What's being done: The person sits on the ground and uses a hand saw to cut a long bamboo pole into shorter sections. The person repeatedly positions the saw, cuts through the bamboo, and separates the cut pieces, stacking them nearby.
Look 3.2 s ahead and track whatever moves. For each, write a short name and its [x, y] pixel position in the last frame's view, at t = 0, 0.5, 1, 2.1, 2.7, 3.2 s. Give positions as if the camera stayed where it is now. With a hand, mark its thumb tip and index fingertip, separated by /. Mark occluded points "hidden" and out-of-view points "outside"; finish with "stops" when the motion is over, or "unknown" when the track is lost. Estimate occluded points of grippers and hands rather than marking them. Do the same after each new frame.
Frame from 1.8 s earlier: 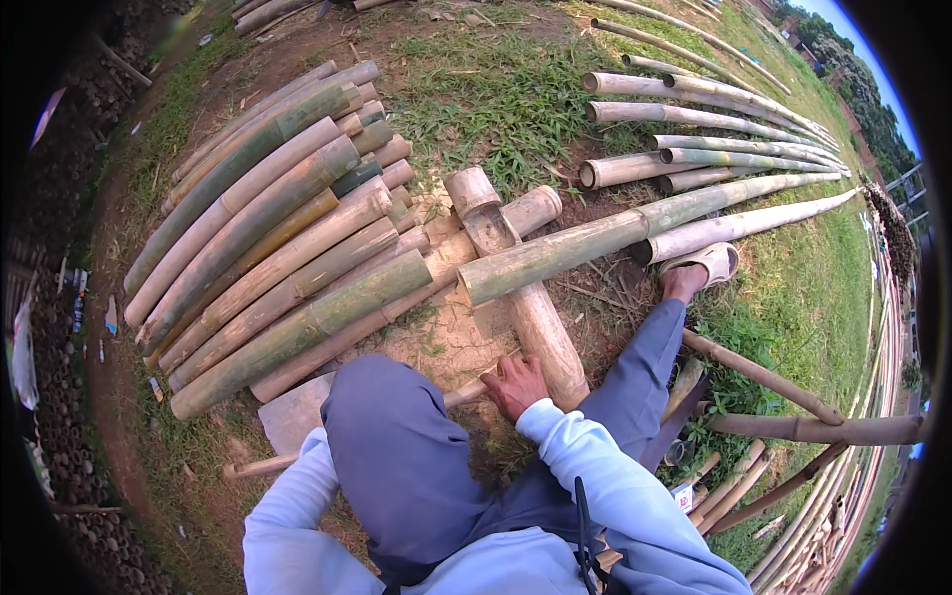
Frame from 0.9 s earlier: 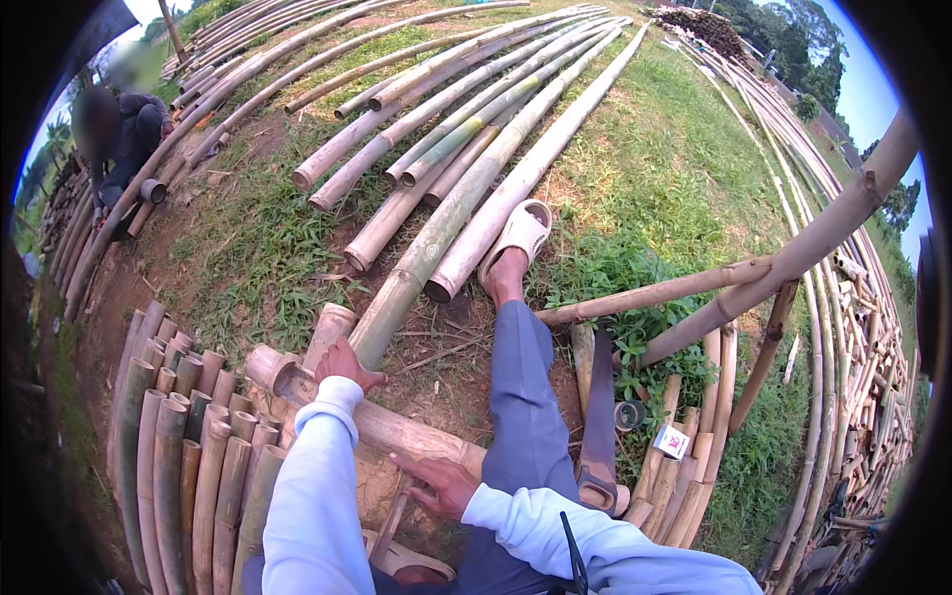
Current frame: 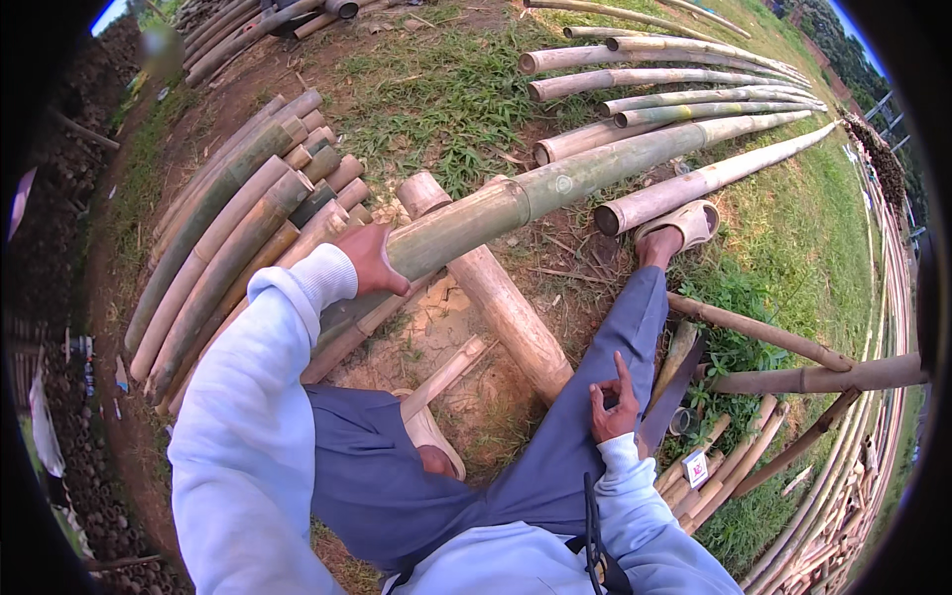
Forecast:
long green bamboo pole: [595, 168] [469, 253] [332, 341] [390, 324] stops
thin tan bamboo measuring stick: [416, 399] [416, 399] [355, 475] [264, 386] [252, 383] [259, 397]
left hand: [404, 290]/[382, 249] [223, 443]/[212, 400] [235, 446]/[207, 411] [249, 414]/[222, 403] [242, 410]/[213, 401] [242, 426]/[210, 413]
right hand: [594, 389]/[620, 353] [555, 375]/[554, 344] [455, 390]/[429, 369] [372, 350]/[344, 326] [352, 326]/[328, 306] [354, 352]/[320, 331]

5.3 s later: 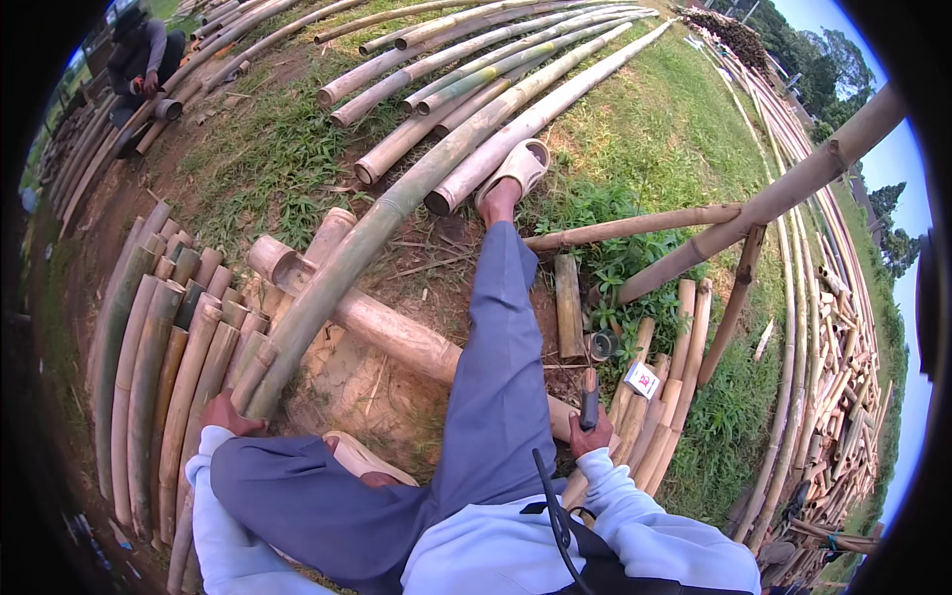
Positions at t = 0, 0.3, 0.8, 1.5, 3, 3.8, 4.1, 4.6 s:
long green bamboo pole: [372, 231] [342, 267] [319, 283] [311, 289] [321, 282] [339, 267] [341, 262] [335, 273]
thin tan bamboo measuring stick: [238, 397] [249, 381] [197, 481] [197, 479] [202, 477] [201, 478] [197, 492] [240, 572]
hand saw with orange and black handle: [589, 379] [628, 377] [315, 346] [304, 361] [286, 344] [296, 357] stops
left hand: [261, 420]/[232, 388] [268, 418]/[236, 379] [274, 413]/[244, 393] [274, 412]/[246, 394] [276, 412]/[249, 398] [261, 392]/[240, 385] [263, 404]/[240, 394] [286, 468]/[270, 448]
right hand: [574, 415]/[587, 409] [616, 484]/[625, 475] [379, 416]/[384, 402] [363, 430]/[363, 416] [340, 405]/[345, 394] [331, 412]/[330, 391] [337, 411]/[336, 393] [334, 414]/[336, 399]

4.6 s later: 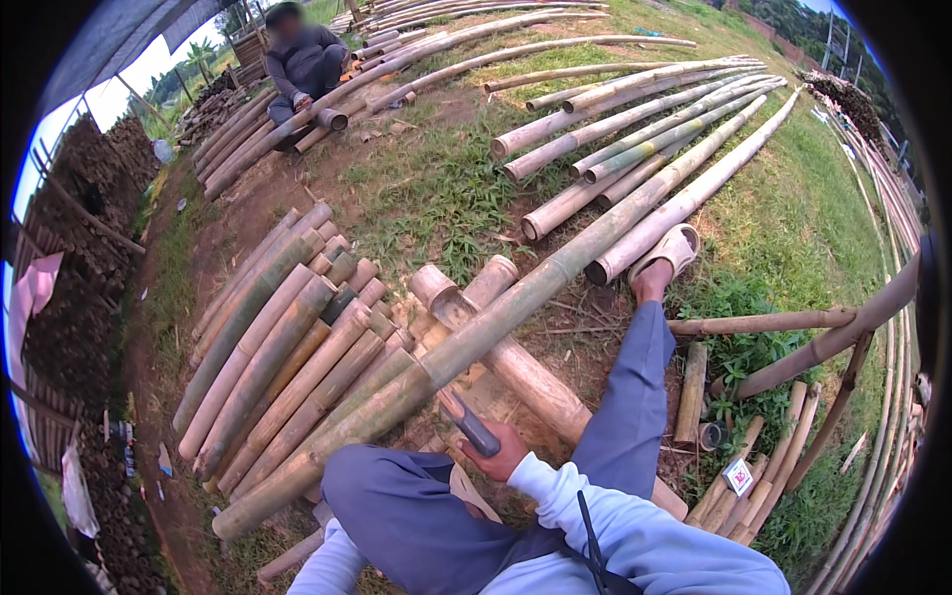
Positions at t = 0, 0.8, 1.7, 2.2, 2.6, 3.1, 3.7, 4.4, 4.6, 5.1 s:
thin tan bamboo measuring stick: [302, 550] [437, 467] stops
hand saw with orange and black handle: [439, 387] [433, 380] stops
left hand: [387, 480]/[379, 457] [357, 439]/[329, 404] [327, 391]/[309, 368] [329, 370]/[279, 324] [369, 423]/[350, 410] [347, 430]/[332, 416] stops

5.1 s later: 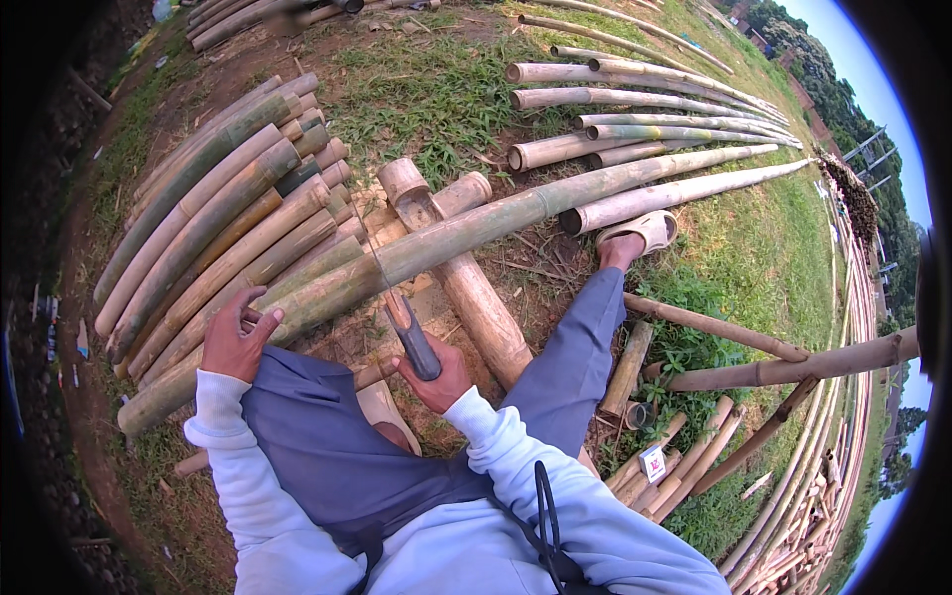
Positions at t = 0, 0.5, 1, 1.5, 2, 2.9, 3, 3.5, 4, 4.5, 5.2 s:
long green bamboo pole: [464, 232] [463, 233] [466, 230] [464, 234] [487, 219] stops
hand saw with orange and black handle: [379, 271] [381, 272] [382, 273] [384, 262] [478, 280] [487, 287] stops
left hand: [278, 314]/[262, 293] [278, 312]/[261, 293] [278, 314]/[262, 293] [277, 313]/[264, 291] [275, 316]/[261, 295] [514, 376]/[496, 282] [529, 370]/[510, 276] [539, 360]/[515, 263] [533, 384]/[511, 287] [615, 450]/[587, 393] [562, 379]/[554, 353]
right hand: [395, 362]/[403, 339] [395, 361]/[401, 335] [399, 358]/[404, 338] [411, 355]/[417, 344] [520, 383]/[523, 369] [567, 321]/[614, 258] [577, 315]/[629, 249] [578, 310]/[633, 243] [588, 325]/[646, 251] [697, 354]/[674, 348] [703, 281]/[668, 277]

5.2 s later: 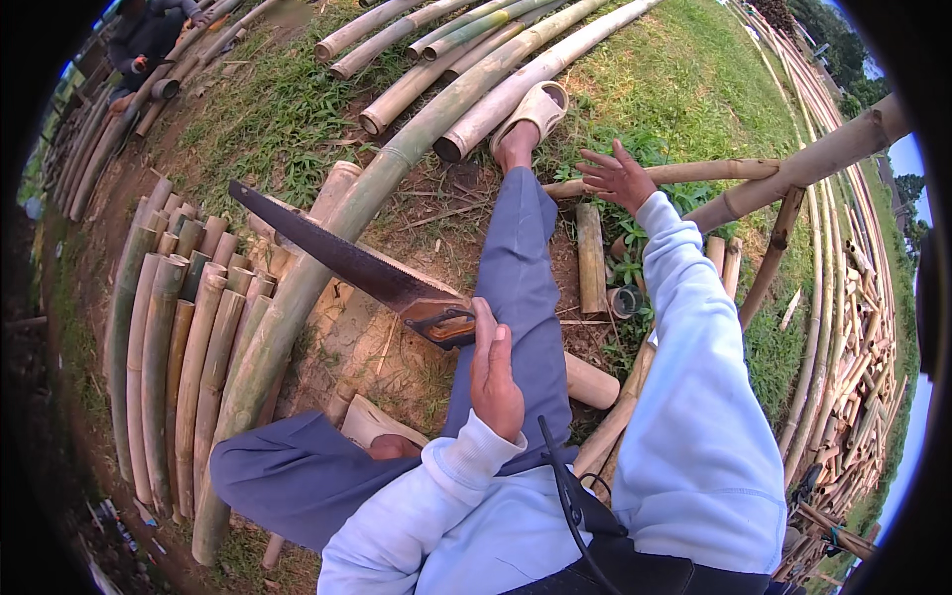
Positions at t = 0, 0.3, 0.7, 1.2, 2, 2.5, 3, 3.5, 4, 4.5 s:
right hand: [615, 136]/[580, 149] [612, 145]/[581, 156] [625, 147]/[592, 157] [633, 169]/[603, 185] [501, 15]/[472, 41] [425, 155]/[400, 155] [486, 162]/[456, 164] [517, 172]/[487, 177] [428, 146]/[415, 158] [351, 74]/[345, 85]

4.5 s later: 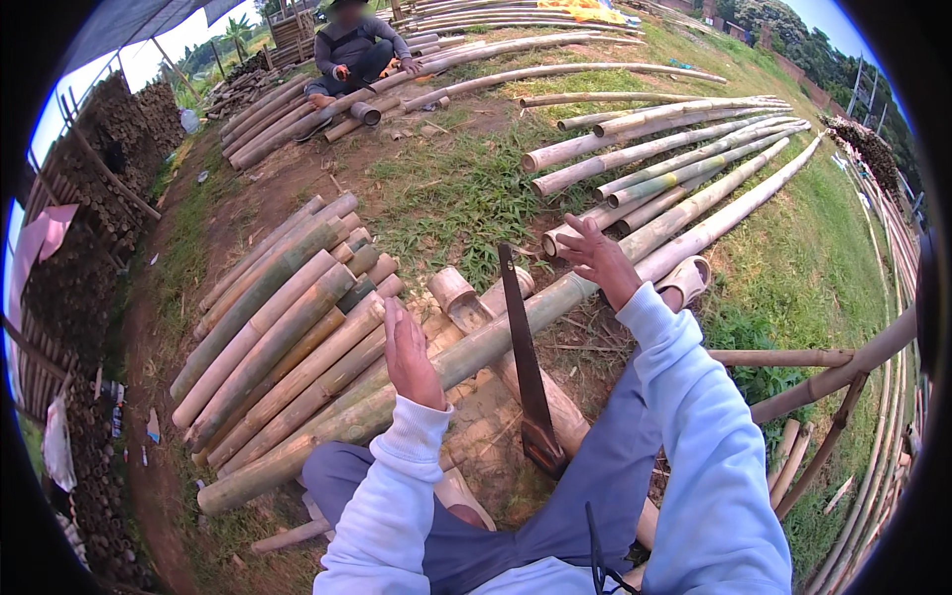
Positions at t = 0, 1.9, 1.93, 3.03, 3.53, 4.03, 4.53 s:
left hand: [397, 316]/[391, 300] [331, 436]/[342, 433] [331, 437]/[341, 433] [375, 424]/[367, 426] [366, 441]/[361, 425] [371, 473]/[392, 466] [398, 490]/[411, 497]
right hand: [587, 218]/[566, 217] [767, 228]/[786, 216] [750, 228]/[772, 200] [605, 395]/[635, 363] [514, 442]/[511, 412] [515, 486]/[511, 458] [593, 264]/[650, 221]

